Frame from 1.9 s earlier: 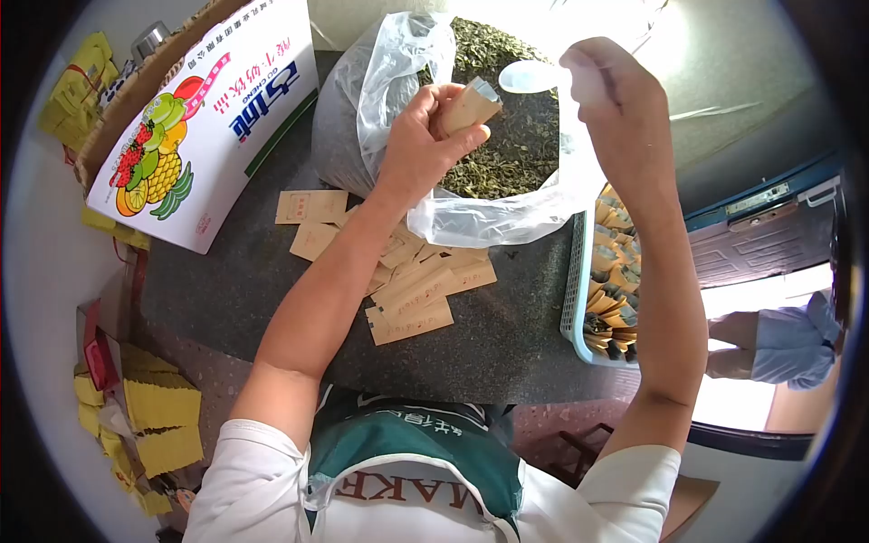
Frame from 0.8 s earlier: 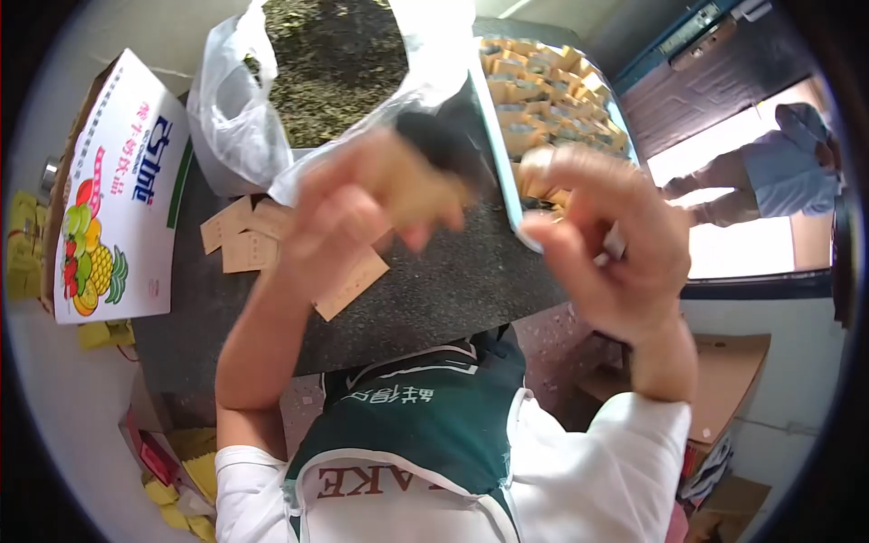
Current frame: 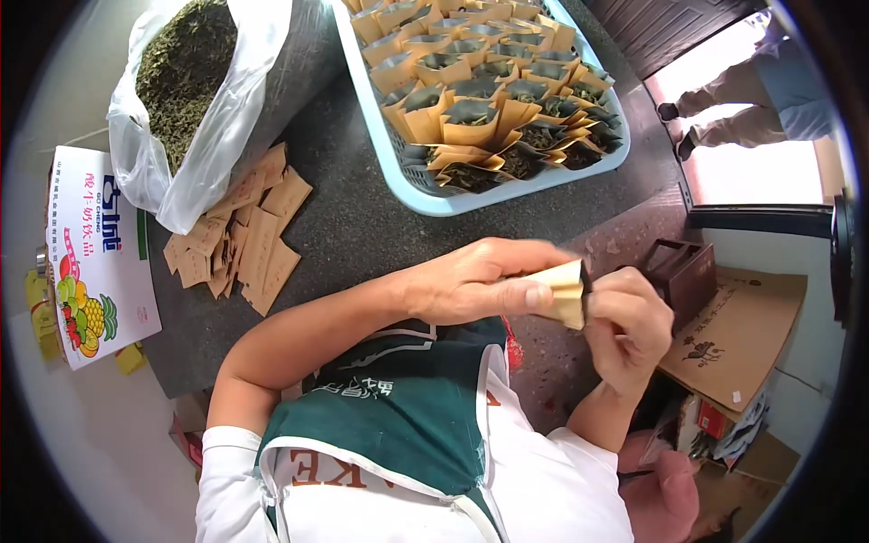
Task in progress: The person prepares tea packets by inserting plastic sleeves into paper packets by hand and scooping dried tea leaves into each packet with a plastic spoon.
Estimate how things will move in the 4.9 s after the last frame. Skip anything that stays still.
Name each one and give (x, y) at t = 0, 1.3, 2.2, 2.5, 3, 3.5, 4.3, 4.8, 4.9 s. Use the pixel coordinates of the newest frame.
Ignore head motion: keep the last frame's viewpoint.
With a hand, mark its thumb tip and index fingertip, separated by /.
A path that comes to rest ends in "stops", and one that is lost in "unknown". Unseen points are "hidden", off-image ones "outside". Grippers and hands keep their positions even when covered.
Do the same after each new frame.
clear plastic spoon: hidden hidden (442, 309) (375, 267) (348, 287) (359, 279) (314, 250) (281, 256) (272, 267)
brown paper packet: (554, 293) (572, 147) hidden hidden hidden hidden hidden hidden hidden
brown paper packet: (258, 247) (258, 247) (258, 247) (258, 247) (258, 247) (262, 236) (247, 263) (263, 273) (275, 275)
left hand: (552, 310)/(569, 288) (486, 119)/(517, 62) (118, 425)/(156, 440) (153, 453)/(173, 440) (192, 340)/(197, 318) (256, 266)/(242, 250) (233, 294)/(219, 292) (245, 306)/(233, 304) (256, 307)/(240, 302)
right hand: (575, 314)/(582, 307) (628, 178)/(621, 170) (420, 271)/(420, 259) (341, 254)/(343, 249) (349, 221)/(339, 236) (370, 205)/(351, 218) (333, 232)/(326, 230) (285, 256)/(288, 247) (271, 254)/(286, 257)

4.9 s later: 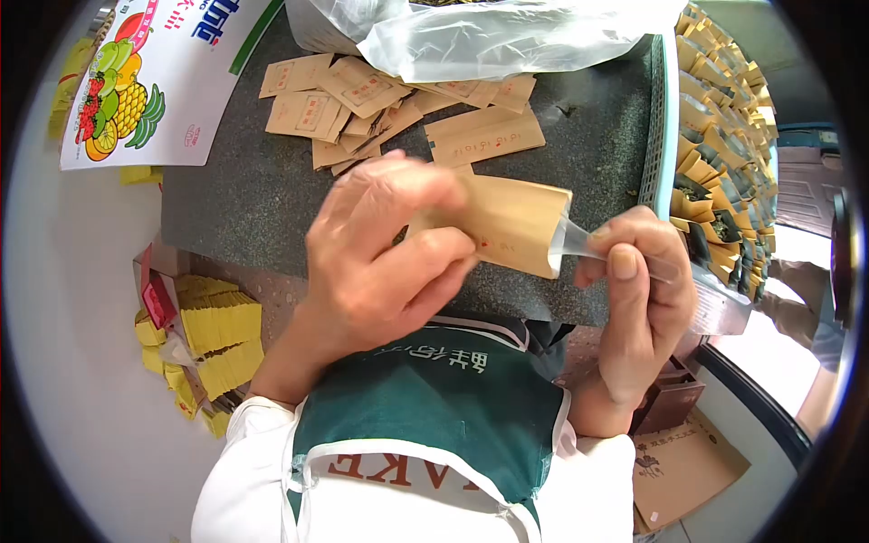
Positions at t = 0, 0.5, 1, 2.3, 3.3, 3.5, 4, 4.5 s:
clear plastic spoon: (581, 244) (564, 247) (711, 109) hidden outside outside outside outside
brown paper packet: (500, 223) (472, 222) (554, 94) outside outside outside outside outside
left hand: (448, 245)/(461, 237) (482, 272)/(481, 154) (600, 209)/(589, 10) outside outside outside outside outside
right hand: (623, 245)/(598, 245) (627, 256)/(596, 244) (785, 72)/(731, 93) outside outside outside unknown

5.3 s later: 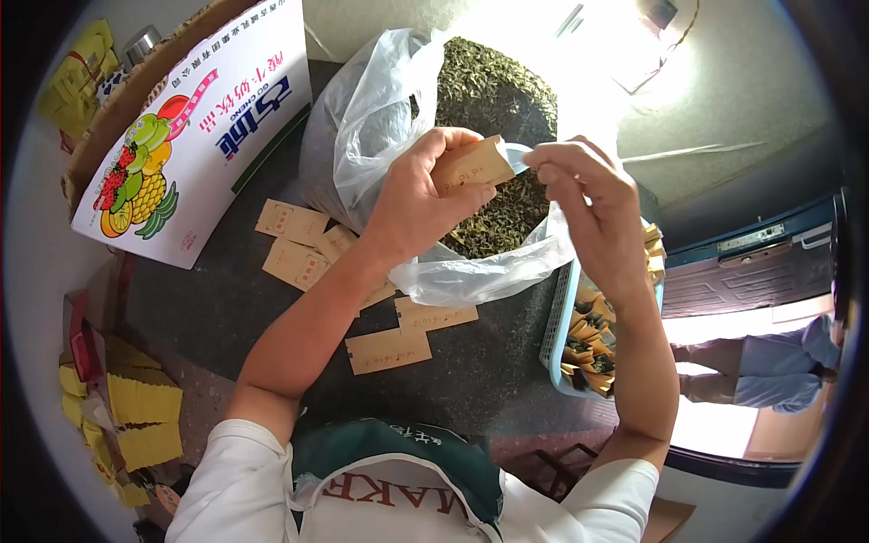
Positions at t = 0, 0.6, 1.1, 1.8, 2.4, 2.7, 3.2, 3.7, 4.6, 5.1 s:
clear plastic spoon: (524, 157) (545, 144) (559, 135) (553, 127) (573, 137) (581, 138) (595, 140) (610, 142) hidden hidden
brown paper packet: (472, 166) (454, 146) (459, 151) (491, 152) (478, 129) (484, 123) (486, 126) (453, 101) (624, 464) (652, 418)
left hand: (491, 189)/(478, 147) (471, 172)/(457, 123) (475, 178)/(458, 133) (508, 180)/(490, 134) (493, 140)/(482, 113) (508, 131)/(492, 103) (498, 120)/(485, 121) (484, 124)/(469, 91) (572, 473)/(615, 444) (605, 427)/(653, 400)
right hand: (546, 172)/(527, 167) (483, 129)/(469, 136) (581, 118)/(557, 126) (588, 122)/(570, 120) (597, 117)/(584, 117) (572, 118)/(561, 120) (572, 129)/(559, 119) (624, 140)/(618, 131) (629, 483)/(637, 484) (652, 435)/(661, 434)

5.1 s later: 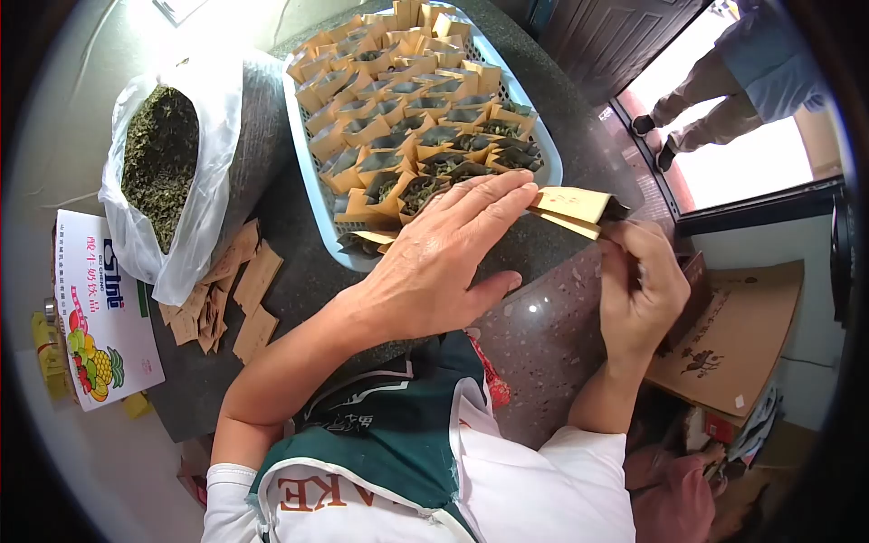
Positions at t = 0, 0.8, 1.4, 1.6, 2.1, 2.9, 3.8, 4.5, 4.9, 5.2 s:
clear plastic spoon: hidden (511, 324) (298, 357) (292, 326) (270, 321) (124, 287) (140, 180) (145, 155) (149, 140) (141, 145)
brown paper packet: (258, 276) (258, 276) (259, 266) (250, 264) (223, 329) (164, 279) (148, 201) (148, 198) (147, 196) (150, 191)
left hand: (498, 276)/(536, 183) (398, 339)/(402, 317) (255, 293)/(237, 272) (241, 293)/(233, 281) (205, 338)/(189, 344) (172, 304)/(125, 261) (143, 204)/(132, 194) (144, 208)/(132, 195) (141, 205)/(134, 193) (142, 199)/(136, 189)
right hand: (606, 238)/(615, 229) (577, 283)/(528, 263) (291, 322)/(297, 318) (302, 311)/(303, 317) (266, 324)/(284, 309) (128, 293)/(125, 285) (126, 152)/(139, 167) (171, 165)/(182, 166) (139, 122)/(151, 131) (126, 116)/(138, 127)

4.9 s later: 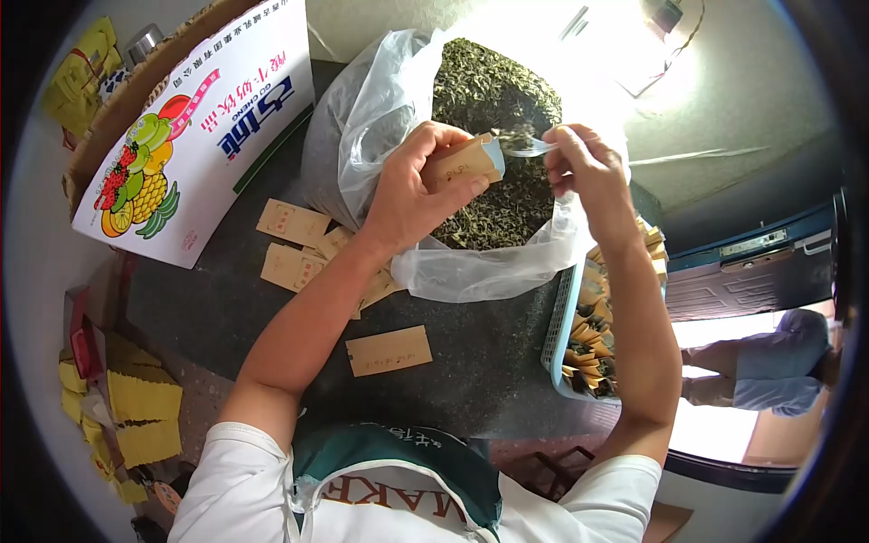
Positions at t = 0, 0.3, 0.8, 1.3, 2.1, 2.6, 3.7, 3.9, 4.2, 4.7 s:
clear plastic spoon: (536, 147) (551, 158) (515, 157) (520, 158) (526, 160) (531, 139) (547, 141) (532, 148) (504, 152) (524, 136)
right hand: (557, 130)/(542, 141) (583, 131)/(567, 145) (535, 154)/(523, 150) (484, 134)/(477, 136) (553, 138)/(533, 150) (566, 144)/(548, 130) (574, 125)/(556, 134) (563, 126)/(544, 137) (526, 143)/(514, 147) (556, 139)/(541, 128)

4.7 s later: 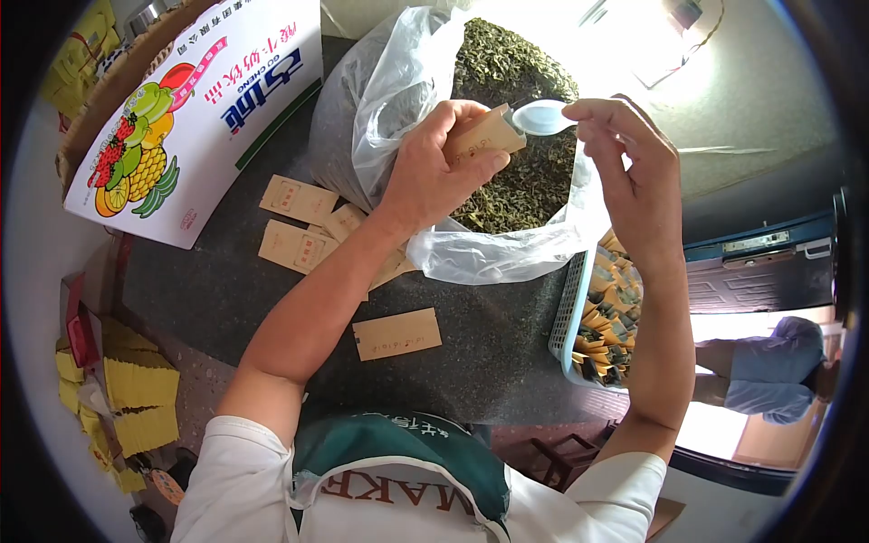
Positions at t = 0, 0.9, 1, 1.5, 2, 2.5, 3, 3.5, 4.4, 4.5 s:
clear plastic spoon: (554, 117) (589, 120) (604, 132) (579, 457) (625, 478) (614, 411) (596, 441) (529, 411) (502, 389) (505, 390)
brown paper packet: (485, 136) (490, 117) (505, 127) (544, 417) (619, 431) (613, 380) hidden hidden hidden hidden
brown paper packet: (396, 334) (396, 334) (396, 334) (396, 334) (396, 334) (396, 334) (396, 334) (411, 328) (419, 324) (424, 325)
left hand: (504, 158)/(486, 119) (521, 150)/(496, 118) (542, 152)/(526, 129) (534, 451)/(562, 425) (558, 422)/(597, 397) (563, 412)/(606, 387) (461, 394)/(481, 377) (399, 351)/(404, 326) (406, 341)/(401, 343) (406, 341)/(409, 337)
right hand: (586, 122)/(571, 109) (614, 143)/(599, 122) (635, 149)/(619, 126) (553, 441)/(566, 436) (616, 451)/(626, 452) (609, 398)/(615, 395) (620, 413)/(622, 403) (580, 388)/(538, 388) (530, 385)/(506, 383) (524, 387)/(510, 384)

